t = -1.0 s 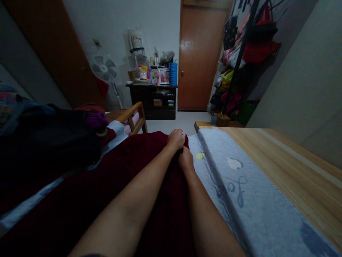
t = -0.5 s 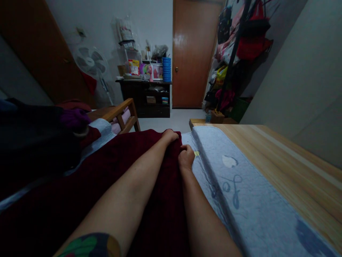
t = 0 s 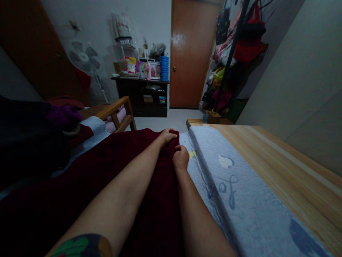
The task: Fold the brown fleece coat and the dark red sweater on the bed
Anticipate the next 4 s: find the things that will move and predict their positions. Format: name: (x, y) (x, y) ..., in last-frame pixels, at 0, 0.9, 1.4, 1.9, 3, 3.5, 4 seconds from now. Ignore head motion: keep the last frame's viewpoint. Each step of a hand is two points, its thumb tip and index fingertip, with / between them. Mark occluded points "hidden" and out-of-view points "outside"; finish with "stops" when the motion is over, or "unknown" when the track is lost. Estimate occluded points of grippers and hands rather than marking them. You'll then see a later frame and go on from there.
left hand: (177, 137)/(176, 130) (177, 148)/(177, 148) (172, 167)/(171, 155) stops
right hand: (179, 153)/(174, 148) (180, 153)/(178, 147) (187, 146)/(186, 141) unknown

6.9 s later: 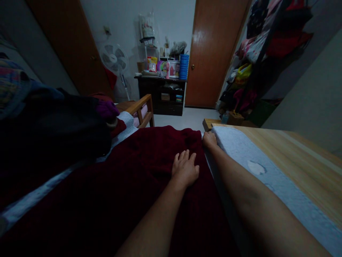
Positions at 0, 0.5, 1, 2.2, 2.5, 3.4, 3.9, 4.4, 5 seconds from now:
dark red sweater: (152, 186) (151, 187) (153, 186) (153, 189) (154, 191) (150, 242) outside outside outside
left hand: (198, 166)/(195, 154) (198, 166)/(195, 154) (197, 166)/(194, 154) (179, 156)/(178, 145) (179, 153)/(178, 145) (159, 207)/(166, 191) (123, 235)/(133, 222) outside unknown
right hand: (205, 137)/(203, 135) (203, 138)/(204, 137) (201, 145)/(199, 140) (186, 151)/(187, 141) (187, 160)/(187, 151) (182, 227)/(186, 199) outside/(190, 254) outside/(195, 242) outside/(195, 242)

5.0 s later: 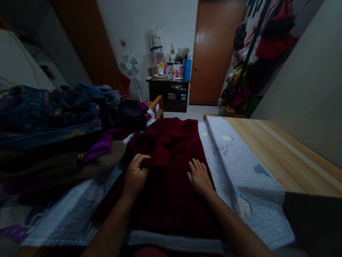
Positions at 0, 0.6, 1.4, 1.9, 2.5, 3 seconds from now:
dark red sweater: (167, 168) (167, 167) (167, 166) (171, 158) (168, 158) (167, 164)
left hand: (150, 164)/(153, 161) (167, 181)/(171, 180) (184, 143)/(178, 135) (170, 143)/(171, 136) (164, 204)/(172, 166) (150, 180)/(157, 168)
right hand: (188, 173)/(189, 162) (182, 161)/(181, 160) (187, 169)/(183, 164) (192, 132)/(192, 127) (185, 131)/(185, 128) (185, 129)/(185, 129)

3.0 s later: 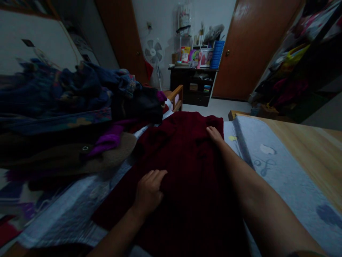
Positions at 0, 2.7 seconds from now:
right hand: (207, 128)/(206, 128) (194, 167)/(190, 170)

